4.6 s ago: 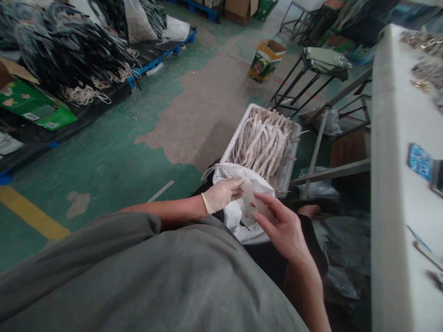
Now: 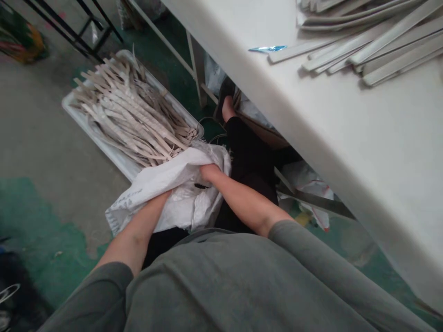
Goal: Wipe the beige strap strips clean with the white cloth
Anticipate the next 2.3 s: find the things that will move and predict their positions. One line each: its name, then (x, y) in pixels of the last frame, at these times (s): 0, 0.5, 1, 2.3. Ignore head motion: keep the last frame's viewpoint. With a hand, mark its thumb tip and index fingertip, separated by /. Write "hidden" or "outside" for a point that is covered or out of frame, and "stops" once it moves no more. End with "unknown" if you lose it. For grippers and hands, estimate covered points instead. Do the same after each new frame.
white woven sack: (173, 192) (173, 195) (178, 195) (168, 209)
right hand: (194, 174)/(195, 168) (188, 156)/(184, 158) (207, 179)/(203, 173) (198, 228)/(201, 234)

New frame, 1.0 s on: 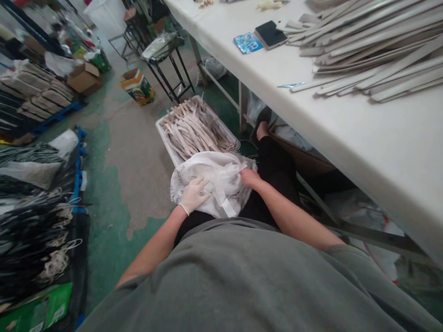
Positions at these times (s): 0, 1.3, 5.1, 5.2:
left hand: (208, 194)/(209, 182) (225, 204)/(227, 215) unknown
right hand: (238, 177)/(235, 174) (227, 206)/(227, 213) (411, 36)/(396, 29) (411, 34)/(397, 33)

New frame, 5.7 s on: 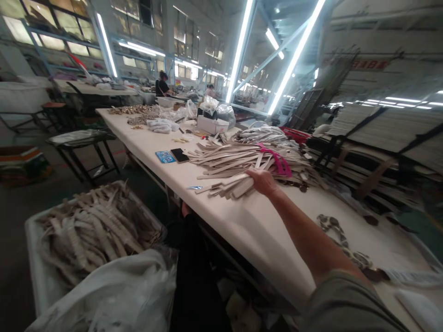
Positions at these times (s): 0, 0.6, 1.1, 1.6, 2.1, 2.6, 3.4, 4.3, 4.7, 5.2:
bunch of beige strap strips: (239, 184) (184, 302) outside outside outside outside outside (193, 266) (181, 294) (197, 272)
right hand: (251, 180)/(244, 178) outside outside outside outside outside outside (174, 300)/(181, 296) outside (179, 293)/(182, 296)

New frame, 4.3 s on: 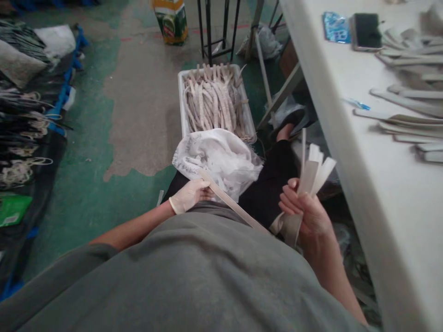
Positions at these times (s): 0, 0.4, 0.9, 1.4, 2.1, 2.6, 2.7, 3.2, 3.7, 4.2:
bunch of beige strap strips: (310, 180) (270, 186) (289, 185) (267, 188) (247, 165) (279, 160) (270, 164) (248, 179) (236, 173) (209, 166)
beige strap strip: hidden hidden hidden hidden (226, 168) (241, 165) (233, 171) (219, 190) (213, 183) (203, 182)
thin white translucent sleeve: hidden hidden hidden hidden (230, 200) (75, 54) (78, 91) (179, 168) (173, 174) (177, 175)
left hand: (213, 182)/(213, 188) (254, 194)/(248, 199) (237, 201)/(236, 190) (237, 196)/(236, 198) (241, 196)/(234, 205) outside (36, 87)/(33, 74) (193, 162)/(195, 166) (196, 165)/(196, 169) (194, 170)/(193, 173)
right hand: (291, 187)/(288, 189) (254, 199)/(248, 200) (273, 185)/(270, 188) (254, 195)/(251, 196) (237, 186)/(237, 190) (253, 177)/(253, 189) (246, 183)/(249, 197) (229, 200)/(239, 211) (229, 192)/(235, 199) (209, 188)/(218, 197)

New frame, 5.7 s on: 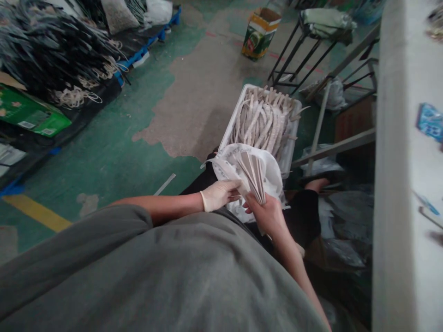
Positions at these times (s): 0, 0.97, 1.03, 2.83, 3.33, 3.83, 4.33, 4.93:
bunch of beige strap strips: (255, 179) (266, 206) (261, 202) hidden (352, 183) (330, 241) (310, 214) (333, 202)
beige strap strip: (242, 191) hidden hidden (289, 193) (301, 86) hidden hidden hidden
thin white translucent sleeve: (227, 175) (230, 184) (231, 184) (274, 199) (301, 86) hidden hidden hidden
thin white translucent sleeve: hidden hidden hidden hidden hidden hidden (262, 184) (266, 201)
right hand: (249, 197)/(249, 206) (260, 213)/(255, 209) (257, 208)/(251, 204) unknown

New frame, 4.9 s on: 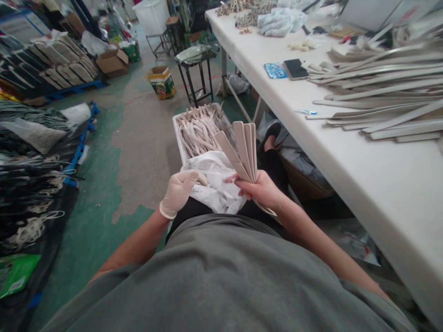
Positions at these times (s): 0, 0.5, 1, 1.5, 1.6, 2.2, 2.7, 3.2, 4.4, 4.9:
bunch of beige strap strips: (244, 155) (241, 167) (269, 190) (261, 193) (268, 191) (256, 195) (247, 175) (218, 175) (204, 185) (218, 181)
thin white translucent sleeve: (204, 187) (230, 196) (223, 182) (226, 182) (226, 182) (226, 181) (208, 165) hidden (181, 192) (187, 191)
left hand: (199, 172)/(207, 185) (238, 190)/(237, 196) (224, 170)/(225, 178) (225, 169)/(226, 175) (225, 169)/(226, 175) (225, 169)/(226, 174) (232, 179)/(232, 181) unknown
right hand: (233, 184)/(229, 183) (237, 188)/(230, 183) (256, 207)/(261, 223) (256, 206)/(259, 216) (257, 206)/(259, 216) (254, 206)/(258, 216) (245, 193)/(244, 202) (211, 197)/(221, 210) (213, 195)/(221, 202) (219, 193)/(227, 200)

